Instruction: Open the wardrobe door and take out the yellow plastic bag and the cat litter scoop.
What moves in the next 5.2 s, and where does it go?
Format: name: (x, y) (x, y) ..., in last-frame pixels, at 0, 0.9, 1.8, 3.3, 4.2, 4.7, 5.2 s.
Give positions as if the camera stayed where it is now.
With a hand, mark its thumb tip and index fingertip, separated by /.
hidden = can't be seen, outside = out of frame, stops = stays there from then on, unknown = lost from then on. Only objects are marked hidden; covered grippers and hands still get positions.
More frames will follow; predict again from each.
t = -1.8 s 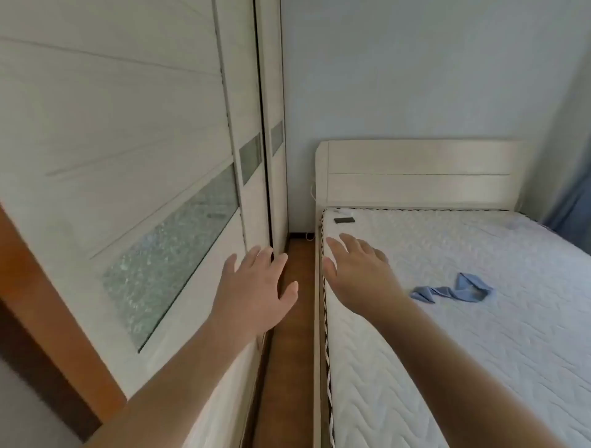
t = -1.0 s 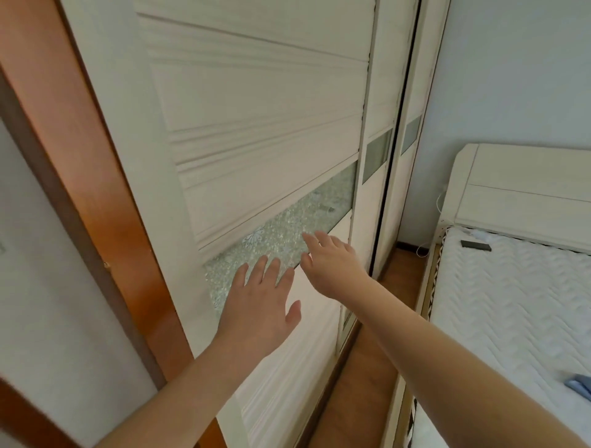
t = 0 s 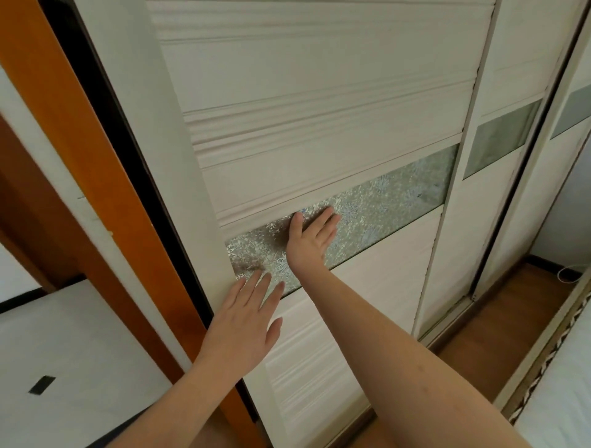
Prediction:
white sliding wardrobe door: (351, 157) (390, 136) (363, 120) (376, 113) (465, 78) (495, 66) (508, 63)
left hand: (278, 316)/(274, 284) (271, 294)/(280, 247) (273, 269)/(258, 215) (314, 233)/(315, 190) (415, 196)/(417, 156) (437, 179)/(444, 140) (451, 176)/(456, 139)
right hand: (298, 212)/(329, 206) (334, 181)/(355, 177) (204, 102)/(200, 37) (291, 103)/(276, 74) (408, 80)/(408, 49) (448, 73)/(452, 44) (461, 73)/(466, 45)

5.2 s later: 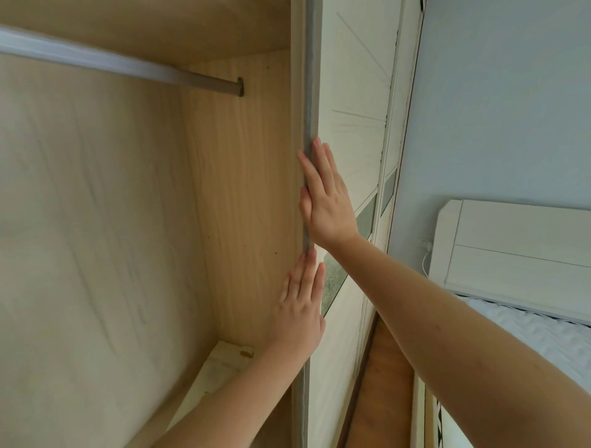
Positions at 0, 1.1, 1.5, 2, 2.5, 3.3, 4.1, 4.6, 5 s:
white sliding wardrobe door: (355, 180) (345, 333) stops
left hand: (319, 312)/(315, 263) (60, 417)/(48, 371) outside outside outside outside outside outside outside
right hand: (306, 186)/(305, 154) (112, 320)/(116, 268) (57, 409)/(65, 352) outside outside outside outside outside outside

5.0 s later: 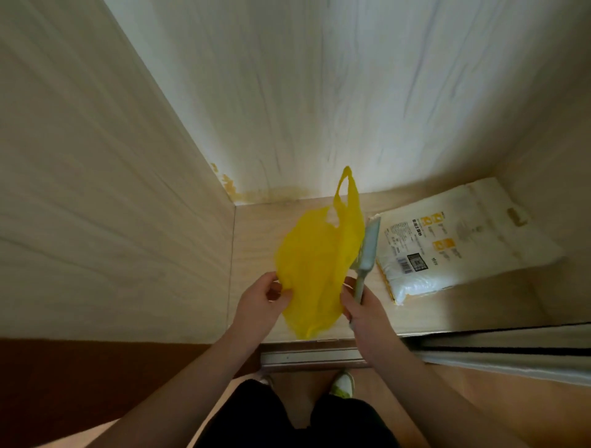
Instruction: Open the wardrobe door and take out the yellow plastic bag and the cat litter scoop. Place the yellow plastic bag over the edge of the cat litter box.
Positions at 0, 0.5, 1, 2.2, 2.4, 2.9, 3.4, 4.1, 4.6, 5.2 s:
yellow plastic bag: (319, 263) (342, 272) (303, 338) outside outside outside hidden hidden hidden hidden
light blue litter scoop: (368, 254) (392, 284) (329, 384) outside outside hidden hidden hidden hidden hidden
left hand: (291, 289)/(290, 280) (312, 325)/(305, 293) (238, 441)/(259, 343) outside outside outside unknown
right hand: (336, 284)/(335, 281) (349, 319)/(345, 315) (277, 412)/(272, 402) outside outside outside unknown

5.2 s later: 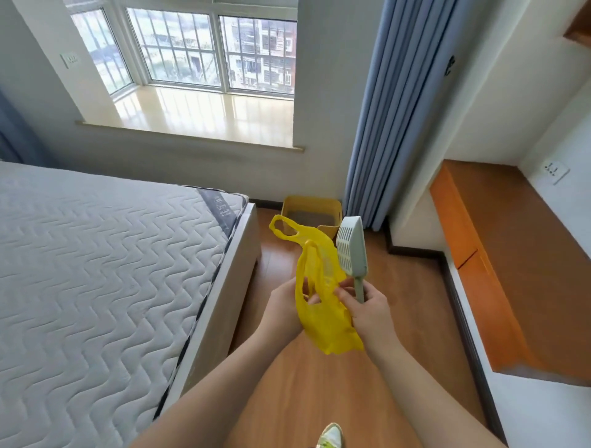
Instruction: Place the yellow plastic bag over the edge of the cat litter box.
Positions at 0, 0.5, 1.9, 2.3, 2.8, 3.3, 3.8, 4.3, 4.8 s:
yellow plastic bag: (323, 291) (325, 231) (330, 188) (328, 172) (309, 166) (300, 165) (299, 167) (293, 161) (301, 166)
light blue litter scoop: (353, 252) (370, 206) (372, 178) (370, 162) (331, 137) (321, 134) (321, 141) (311, 133) (324, 136)
left hand: (328, 292)/(320, 296) (296, 233)/(297, 234) (301, 172)/(303, 174) (300, 163)/(305, 162) (310, 152)/(308, 154) (293, 157)/(291, 155) (275, 155)/(281, 155) (291, 156)/(294, 143) (282, 161)/(287, 161)
right hand: (336, 288)/(338, 285) (352, 233)/(357, 238) (364, 196)/(366, 197) (360, 177)/(366, 180) (318, 155)/(324, 152) (317, 150)/(320, 150) (323, 155)/(325, 156) (307, 147)/(309, 150) (321, 148)/(320, 150)

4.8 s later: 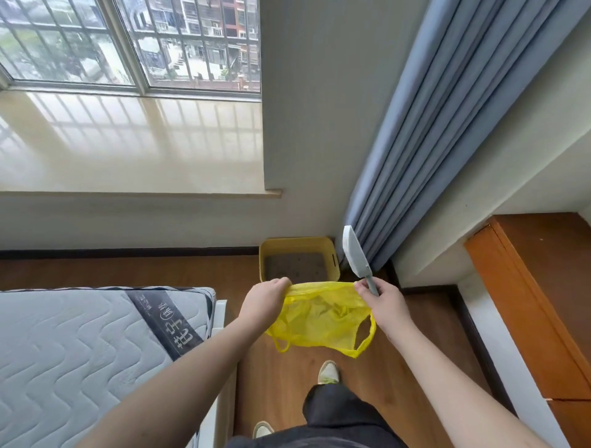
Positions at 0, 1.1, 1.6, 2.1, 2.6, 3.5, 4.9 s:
yellow plastic bag: (320, 316) (308, 290) (306, 304) (302, 311) (299, 308) (295, 307) (289, 310)
light blue litter scoop: (356, 256) (325, 261) (318, 280) (305, 297) (303, 288) (304, 327) (303, 322)
left hand: (278, 294)/(285, 291) (285, 285)/(286, 280) (279, 306)/(289, 302) (283, 308)/(291, 304) (280, 302)/(284, 301) (277, 302)/(289, 295) (265, 311)/(272, 308)
right hand: (355, 283)/(355, 289) (332, 275)/(333, 282) (326, 292)/(328, 297) (318, 302)/(319, 300) (317, 295)/(313, 288) (320, 321)/(311, 316) (312, 315)/(315, 318)

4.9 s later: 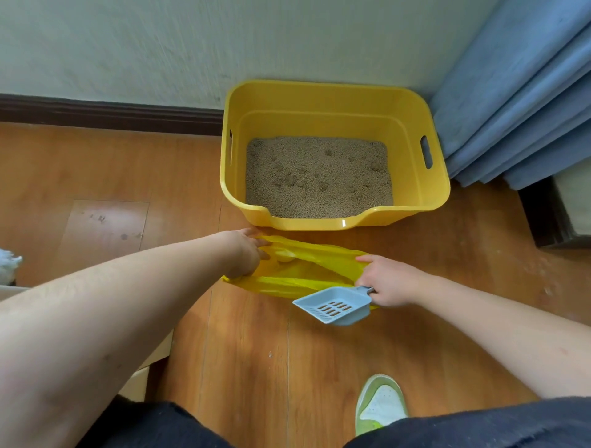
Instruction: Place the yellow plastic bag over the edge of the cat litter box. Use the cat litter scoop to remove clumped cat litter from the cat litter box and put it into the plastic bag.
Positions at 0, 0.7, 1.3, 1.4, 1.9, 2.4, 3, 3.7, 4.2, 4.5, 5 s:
yellow plastic bag: (300, 270) (289, 250) (303, 252) (300, 253) (319, 255) (317, 269) (315, 270) stops
light blue litter scoop: (335, 304) (329, 268) (358, 272) (358, 266) (332, 266) (331, 242) (329, 244) (355, 183) (310, 198) (294, 200) (296, 184)
left hand: (237, 268)/(256, 261) (237, 251)/(242, 260) (235, 249)/(244, 246) (248, 241)/(253, 242) (278, 259)/(262, 255) (282, 290)/(313, 297) (293, 303)/(297, 297) (270, 179)/(260, 165) (255, 159)/(232, 133) (257, 165)/(242, 137) (263, 171)/(252, 142)
right hand: (360, 289)/(368, 298) (357, 257)/(363, 261) (393, 265)/(376, 253) (392, 257)/(376, 249) (356, 261)/(378, 273) (353, 239)/(354, 241) (351, 243)/(358, 239) (381, 193)/(387, 183) (320, 211)/(325, 216) (305, 211)/(305, 215) (296, 208)/(299, 217)

